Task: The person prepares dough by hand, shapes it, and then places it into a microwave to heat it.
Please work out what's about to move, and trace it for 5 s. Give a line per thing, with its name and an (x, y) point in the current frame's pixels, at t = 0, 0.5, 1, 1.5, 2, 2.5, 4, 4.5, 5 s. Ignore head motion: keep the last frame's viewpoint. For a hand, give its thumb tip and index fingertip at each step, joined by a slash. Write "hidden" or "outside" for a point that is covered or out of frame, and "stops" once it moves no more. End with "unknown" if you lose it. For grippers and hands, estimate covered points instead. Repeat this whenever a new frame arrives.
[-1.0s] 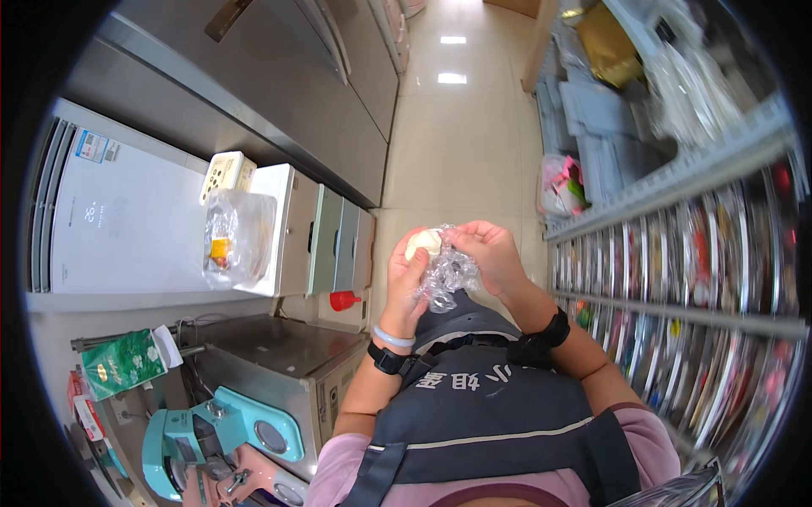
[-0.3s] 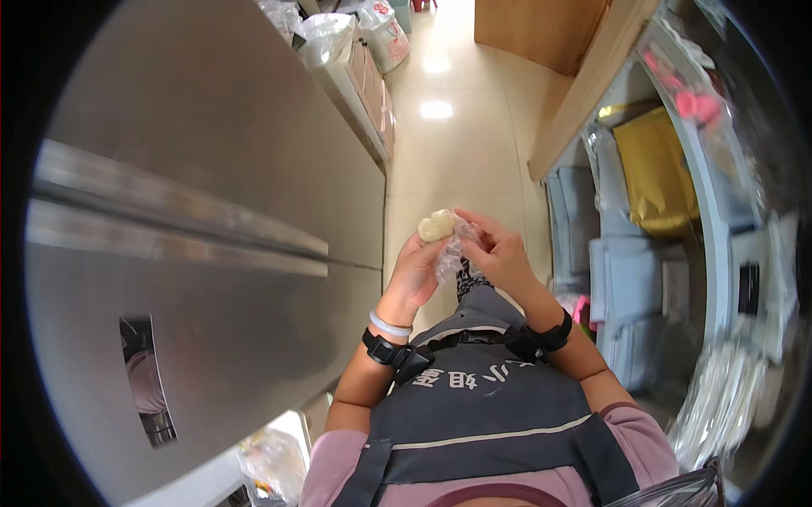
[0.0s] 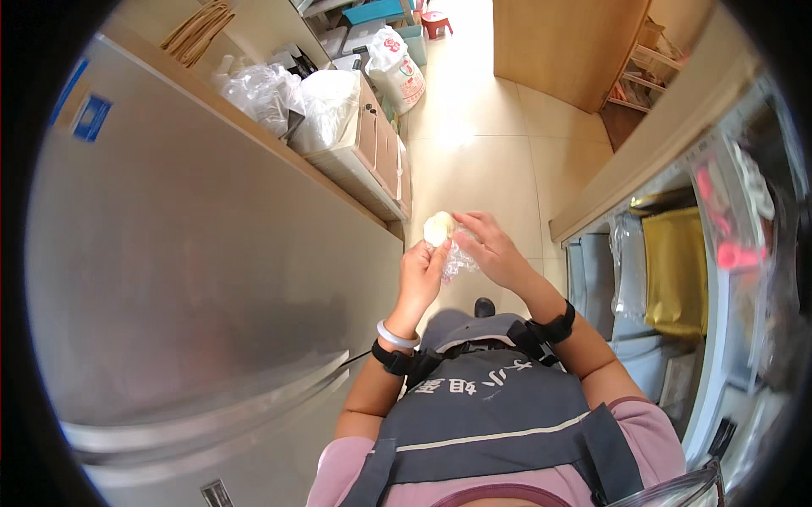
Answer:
pale dough ball: (438, 228) (439, 50) (448, 2) outside outside hidden outside outside outside
clear plastic wrap: (455, 259) (445, 66) (455, 4) outside outside hidden hidden hidden hidden
left hand: (447, 248)/(454, 245) (411, 55)/(414, 57) outside/(452, 3) outside outside outside outside outside outside
right hand: (462, 238)/(461, 214) (435, 49)/(427, 54) (456, 1)/(458, 8) outside outside outside outside outside outside

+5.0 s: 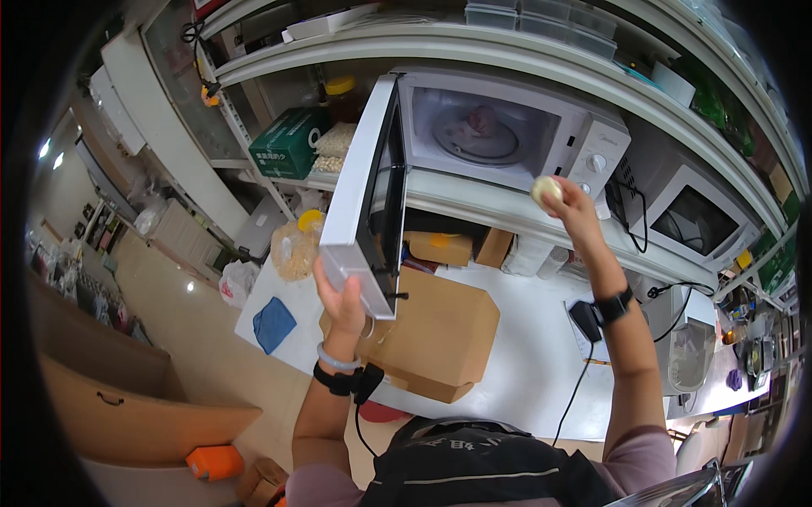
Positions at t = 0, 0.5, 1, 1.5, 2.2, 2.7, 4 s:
pale dough ball: (547, 191) (536, 196) (526, 200) (516, 204) hidden hidden (491, 134)
white microwave door: (372, 196) (357, 195) (353, 204) (351, 201) (335, 190) (339, 195) (384, 192)
purple dough in plastic wrap: (477, 124) (477, 117) (479, 116) (493, 162) (536, 373) (536, 376) (521, 354)
left hand: (350, 277)/(327, 247) (332, 282)/(315, 266) (324, 300)/(306, 288) (319, 288)/(306, 275) (299, 269)/(303, 252) (310, 268)/(317, 250) (358, 302)/(339, 270)
right hand: (545, 194)/(546, 180) (482, 134)/(485, 123) (483, 129)/(497, 117) (503, 174)/(494, 167) (530, 384)/(546, 363) (539, 373)/(552, 375) (488, 133)/(502, 132)

